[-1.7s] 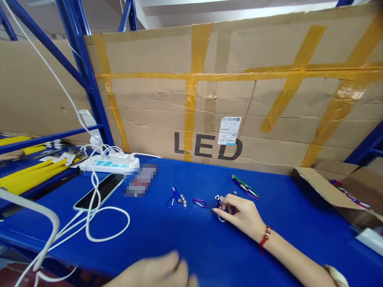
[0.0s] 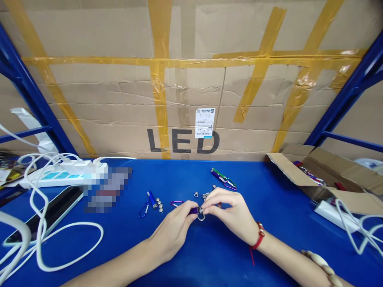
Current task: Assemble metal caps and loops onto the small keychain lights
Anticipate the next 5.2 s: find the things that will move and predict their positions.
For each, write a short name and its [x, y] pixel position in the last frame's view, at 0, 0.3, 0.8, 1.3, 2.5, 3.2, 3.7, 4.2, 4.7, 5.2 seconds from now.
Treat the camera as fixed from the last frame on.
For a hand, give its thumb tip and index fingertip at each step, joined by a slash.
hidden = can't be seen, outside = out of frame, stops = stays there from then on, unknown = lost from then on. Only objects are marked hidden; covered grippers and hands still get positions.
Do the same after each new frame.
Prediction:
purple keychain light body: [193, 211] [196, 215] [197, 229] [197, 223] [192, 220] [193, 226] [199, 228] [192, 217] stops
metal end cap with ring: [201, 214] [201, 216] [203, 229] [202, 223] [202, 219] [202, 225] [205, 227] [200, 216] [196, 214] [196, 214]
left hand: [194, 213]/[201, 213] [195, 217]/[203, 219] [197, 230]/[203, 232] [194, 225]/[207, 218] [198, 221]/[204, 226] [196, 227]/[195, 231] [197, 230]/[211, 227] [193, 218]/[203, 214] stops
right hand: [202, 207]/[202, 210] [200, 214]/[204, 216] [199, 237]/[204, 227] [199, 229]/[206, 230] [208, 214]/[204, 219] [199, 228]/[203, 224] [204, 232]/[209, 229] [197, 216]/[206, 222] [202, 216]/[201, 214] [203, 215]/[198, 209]

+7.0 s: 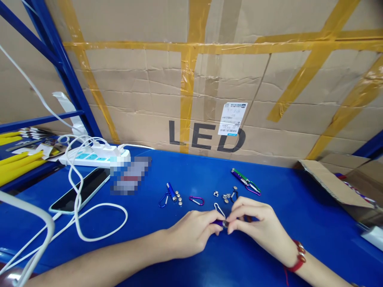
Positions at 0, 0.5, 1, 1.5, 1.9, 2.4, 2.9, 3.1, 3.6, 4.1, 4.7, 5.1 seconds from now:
purple keychain light body: [219, 223] [216, 221] [215, 218] [208, 206] [215, 215] [217, 223] [217, 217] [218, 217] [219, 221] [215, 212] [219, 221] [218, 222]
metal end cap with ring: [226, 224] [223, 222] [224, 218] [217, 204] [224, 217] [223, 224] [226, 219] [226, 217] [225, 215] [224, 214] [227, 224] [225, 224]
left hand: [218, 226]/[227, 229] [217, 223]/[225, 224] [218, 221]/[225, 221] [215, 204]/[219, 207] [218, 217]/[223, 217] [218, 223]/[222, 229] [220, 220]/[228, 217] [221, 219]/[226, 216] [220, 223]/[229, 224] [217, 213]/[224, 211] [220, 223]/[228, 225] [219, 224]/[222, 227]
right hand: [225, 225]/[228, 228] [221, 225]/[226, 226] [222, 226]/[225, 222] [229, 198]/[226, 199] [223, 214]/[226, 217] [222, 221]/[224, 225] [228, 220]/[227, 218] [228, 220]/[228, 217] [224, 219]/[227, 229] [226, 220]/[227, 214] [226, 222]/[227, 221] [222, 222]/[229, 228]

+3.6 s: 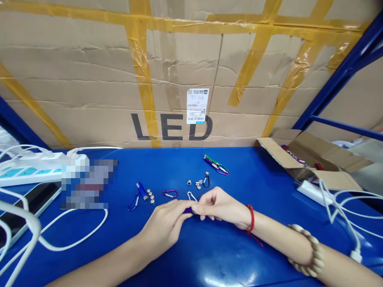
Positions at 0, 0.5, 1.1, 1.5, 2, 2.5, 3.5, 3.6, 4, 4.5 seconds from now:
purple keychain light body: [188, 210] [185, 203] [188, 211] [187, 212] [186, 208] [183, 203] [185, 204] [185, 205] [186, 207] [186, 212]
metal end cap with ring: [193, 203] [192, 202] [194, 211] [193, 211] [192, 207] [191, 203] [190, 205] [190, 204] [192, 207] [192, 212]
left hand: [189, 212]/[197, 211] [186, 203]/[194, 199] [189, 212]/[196, 212] [187, 213]/[190, 216] [188, 212]/[197, 205] [186, 205]/[192, 199] [185, 206]/[193, 202] [186, 206]/[194, 201] [188, 209]/[194, 208] [186, 213]/[190, 215]
right hand: [191, 207]/[196, 216] [193, 207]/[195, 201] [192, 210]/[195, 208] [189, 211]/[197, 214] [188, 209]/[199, 215] [192, 201]/[195, 198] [196, 206]/[193, 201] [196, 206]/[192, 202] [195, 208]/[194, 209] [189, 213]/[194, 214]

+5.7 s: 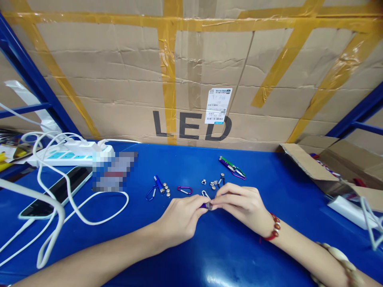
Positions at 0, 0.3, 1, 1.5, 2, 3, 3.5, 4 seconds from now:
purple keychain light body: [203, 206] [203, 210] [202, 207] [200, 204] [199, 204] [202, 205] [202, 205] [198, 195]
metal end cap with ring: [209, 206] [208, 210] [208, 207] [205, 203] [205, 202] [209, 204] [210, 204] [204, 193]
left hand: [204, 206]/[212, 206] [203, 212]/[209, 214] [203, 208]/[212, 205] [201, 206]/[208, 202] [200, 206]/[208, 201] [204, 206]/[211, 201] [205, 207]/[212, 201] [198, 196]/[204, 192]
right hand: [216, 204]/[210, 204] [208, 210]/[211, 211] [206, 209]/[210, 214] [203, 210]/[207, 214] [202, 212]/[204, 215] [220, 187]/[233, 206] [220, 192]/[234, 210] [218, 184]/[213, 192]

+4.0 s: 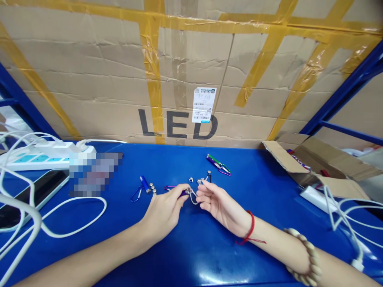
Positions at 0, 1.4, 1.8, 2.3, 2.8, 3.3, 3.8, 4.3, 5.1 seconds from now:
left hand: [183, 194]/[190, 190] [184, 194]/[191, 191] [183, 195]/[189, 192] [182, 194]/[189, 191] [183, 194]/[190, 190] [185, 196]/[192, 193] [185, 201]/[193, 197] stops
right hand: [202, 181]/[197, 189] [194, 197]/[189, 190] [193, 195]/[188, 192] [191, 204]/[187, 192] [192, 205]/[186, 193] [189, 211]/[186, 199] [189, 206]/[188, 201] [187, 206]/[189, 204] [187, 208]/[189, 207]

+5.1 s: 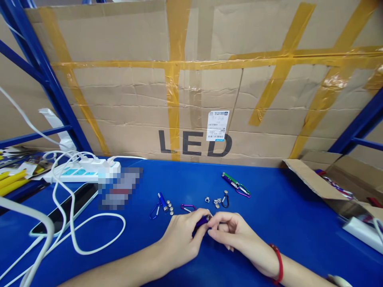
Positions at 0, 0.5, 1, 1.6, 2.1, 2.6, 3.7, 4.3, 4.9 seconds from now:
purple keychain light body: [202, 222] [202, 222] [202, 222] [202, 221] [203, 222] [204, 227] stops
metal end cap with ring: [209, 218] [209, 218] [209, 219] [209, 219] [210, 220] [211, 226] stops
left hand: [205, 224]/[214, 220] [205, 224]/[213, 219] [205, 225]/[213, 220] [205, 223]/[214, 219] [206, 224]/[213, 221] [207, 230]/[211, 231] [209, 234]/[215, 229] stops
right hand: [207, 230]/[208, 230] [207, 230]/[206, 231] [207, 231]/[206, 232] [208, 230]/[206, 232] [212, 221]/[210, 219] [211, 230]/[213, 227] [209, 233]/[218, 230] stops

